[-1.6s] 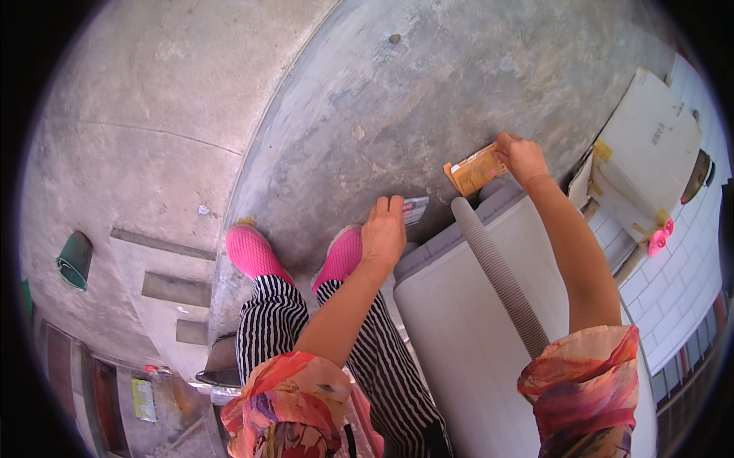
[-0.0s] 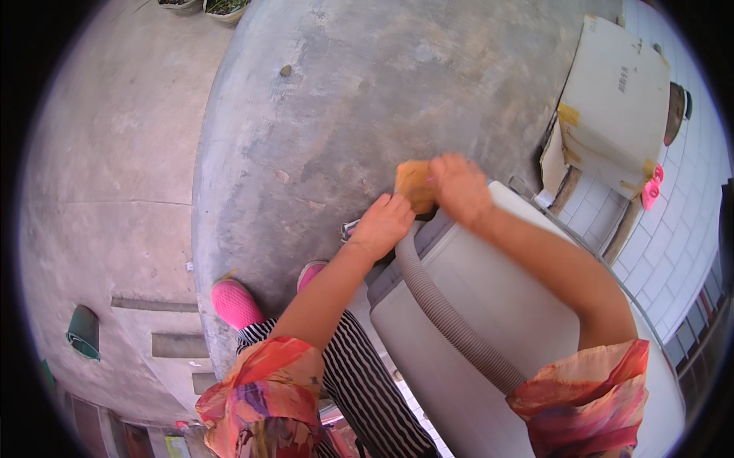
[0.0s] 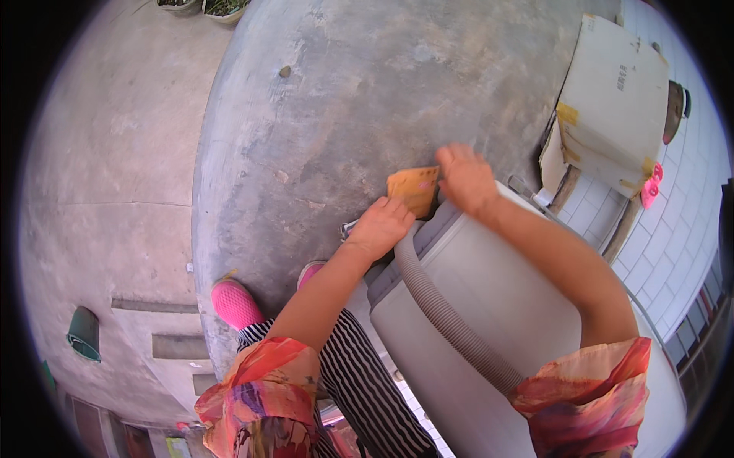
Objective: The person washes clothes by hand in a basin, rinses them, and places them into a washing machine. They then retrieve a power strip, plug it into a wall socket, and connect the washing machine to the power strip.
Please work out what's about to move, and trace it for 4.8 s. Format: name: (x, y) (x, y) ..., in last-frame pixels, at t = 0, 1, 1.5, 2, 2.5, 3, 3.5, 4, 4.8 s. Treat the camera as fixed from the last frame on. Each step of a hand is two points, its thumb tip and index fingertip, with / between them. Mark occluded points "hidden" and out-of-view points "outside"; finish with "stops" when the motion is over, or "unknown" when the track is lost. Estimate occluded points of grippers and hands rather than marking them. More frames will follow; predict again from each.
orange cardboard piece: (413, 190) (431, 163) (441, 170) (449, 170) (451, 171) (450, 172) (444, 183) stops
flattened grey printed carton: (349, 230) (349, 230) (349, 230) (349, 230) (349, 230) (349, 230) (362, 255) (367, 252) (335, 209)
white washing machine: (510, 321) (521, 323) (518, 315) (518, 313) (520, 308) (510, 311) (505, 324) (521, 319) (519, 314)
left hand: (396, 225)/(407, 210) (407, 208)/(398, 202) (413, 207)/(424, 181) (420, 207)/(436, 183) (423, 211)/(441, 188) (419, 204)/(431, 184) (359, 263)/(360, 240) (359, 260)/(369, 241) (337, 295)/(345, 274)
right hand: (441, 187)/(442, 166) (420, 243)/(437, 228) (423, 238)/(444, 230) (425, 236)/(442, 230) (427, 235)/(441, 225) (423, 235)/(439, 223) (395, 249)/(403, 241) (376, 310)/(389, 272) (375, 307)/(388, 271)

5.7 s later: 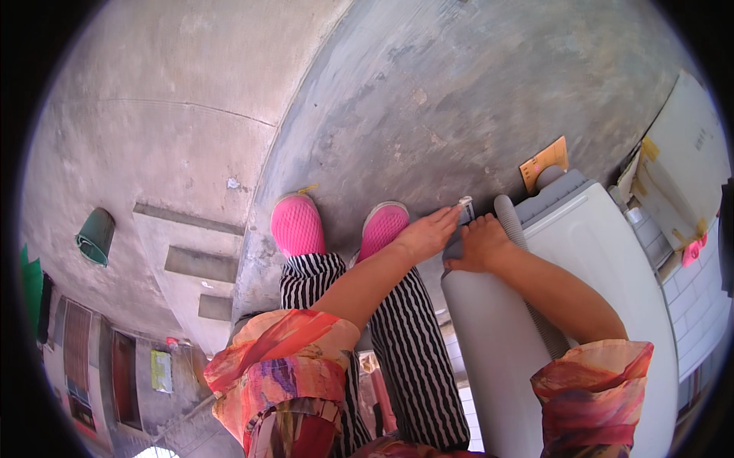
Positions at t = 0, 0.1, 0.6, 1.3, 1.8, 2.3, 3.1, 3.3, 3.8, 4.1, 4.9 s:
flattened grey printed carton: (464, 211) (465, 212) (464, 216) (460, 217) (457, 218) (486, 287) hidden hidden hidden hidden hidden
white washing machine: (568, 315) (566, 315) (566, 314) (569, 312) (566, 310) (563, 316) (563, 316) (563, 316) (567, 343) (568, 372) (578, 430)
left hand: (437, 236)/(447, 223) (432, 240)/(443, 225) (432, 246)/(443, 232) (433, 247)/(448, 227) (435, 249)/(442, 238) (380, 299)/(379, 294) unknown
right hand: (450, 267)/(472, 233) (451, 267)/(472, 233) (452, 266)/(473, 232) (454, 263)/(475, 230) (450, 261)/(469, 230) (469, 163)/(485, 156) unknown

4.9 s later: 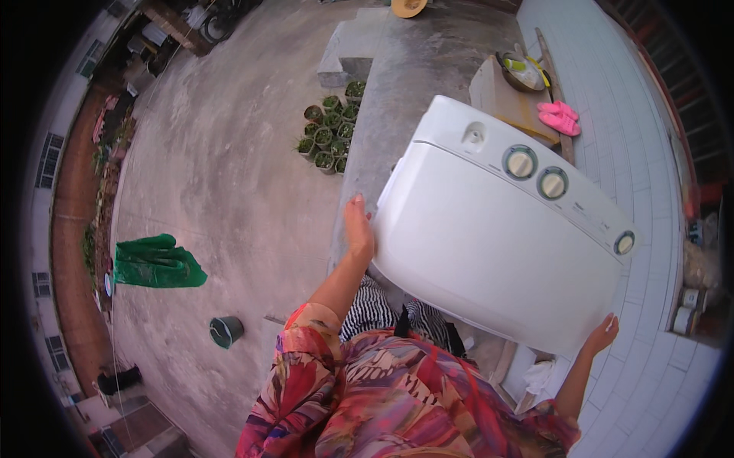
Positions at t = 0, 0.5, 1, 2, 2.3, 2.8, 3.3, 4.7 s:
grey corrugated drain hose: hidden (429, 205) (401, 212) hidden hidden hidden hidden hidden
left hand: (366, 198)/(367, 197) (392, 191)/(392, 176) (381, 183)/(379, 170) (289, 94)/(299, 110) outside/(332, 5) outside outside outside
right hand: (610, 317)/(617, 315) (460, 204)/(476, 188) (453, 207)/(470, 188) (455, 207)/(470, 188) (454, 203)/(469, 188) (449, 40)/(454, 37) outside outside

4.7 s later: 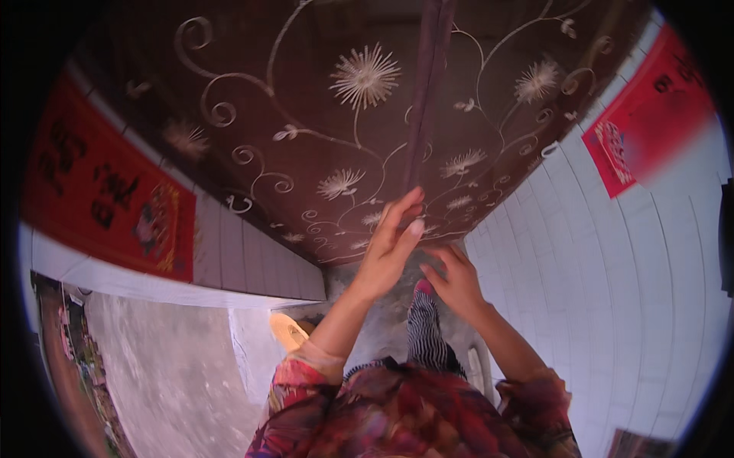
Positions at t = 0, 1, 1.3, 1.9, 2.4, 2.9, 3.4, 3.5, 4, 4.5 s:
brown floral mesh door curtain: (401, 126) (465, 128) (445, 124) hidden hidden hidden hidden hidden hidden (402, 230)
white power strip with blue sockets: hidden (371, 92) (371, 92) (371, 92) (373, 91) (376, 96) (403, 55) (409, 50) (451, 60) (455, 84)
left hand: (415, 224)/(413, 192) (350, 68)/(348, 71) (366, 55)/(365, 57) (373, 63)/(374, 66) (376, 77)/(377, 80) (375, 76)/(377, 79) (385, 48)/(388, 55) (393, 41)/(397, 49) (449, 49)/(459, 58) (458, 59)/(480, 75)
right hand: (426, 265)/(428, 253) (483, 128)/(494, 119) (452, 111)/(460, 105) (395, 62)/(394, 58) (374, 89)/(369, 89) (377, 92)/(375, 90) (400, 48)/(407, 53) (406, 42)/(413, 47) (448, 47)/(461, 48) (460, 89)/(465, 94)

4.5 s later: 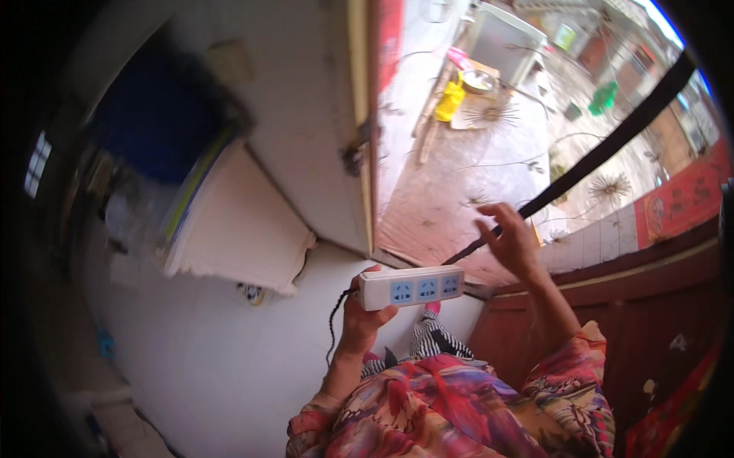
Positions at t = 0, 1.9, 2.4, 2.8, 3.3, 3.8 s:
brown floral mesh door curtain: (528, 195) (431, 340) stops
white power strip with blue sockets: (412, 287) (508, 58) (518, 46) (519, 38) (519, 51) (524, 77)
left hand: (397, 308)/(378, 269) (477, 98)/(478, 93) (500, 162)/(501, 155) (537, 72)/(540, 74) (511, 111)/(508, 117) (523, 70)/(516, 72)
right hand: (481, 225)/(484, 213) (515, 60)/(503, 51) (527, 50)/(513, 43) (530, 43)/(515, 36) (526, 52)/(518, 46) (531, 72)/(522, 67)

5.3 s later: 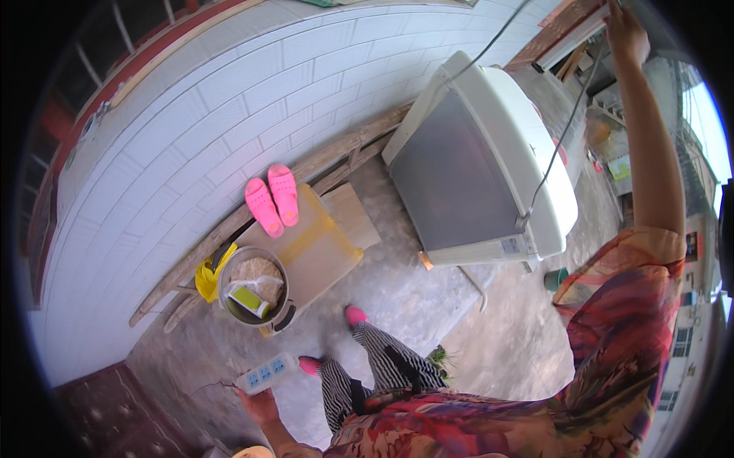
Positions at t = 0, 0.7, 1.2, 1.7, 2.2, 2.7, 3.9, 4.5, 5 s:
white power strip with blue sockets: (266, 373) (261, 412) (251, 426) (240, 434) (260, 433) (219, 402) stops
grey plug with power cord: (596, 57) (172, 310) (236, 411) (228, 336) (212, 306) (207, 356) (207, 398) stops
left hand: (236, 393)/(240, 377) (225, 419)/(232, 398) (215, 418)/(224, 402) (218, 425)/(242, 406) (252, 418)/(264, 406) (194, 397)/(205, 384) (190, 388)/(205, 384) (189, 385)/(205, 380) (192, 384)/(209, 378)
right hand: (604, 8)/(605, 20) (240, 362)/(209, 356) (300, 439)/(286, 442) (229, 345)/(243, 346) (210, 314)/(218, 309) (212, 366)/(209, 353) (214, 397)/(202, 394) stops

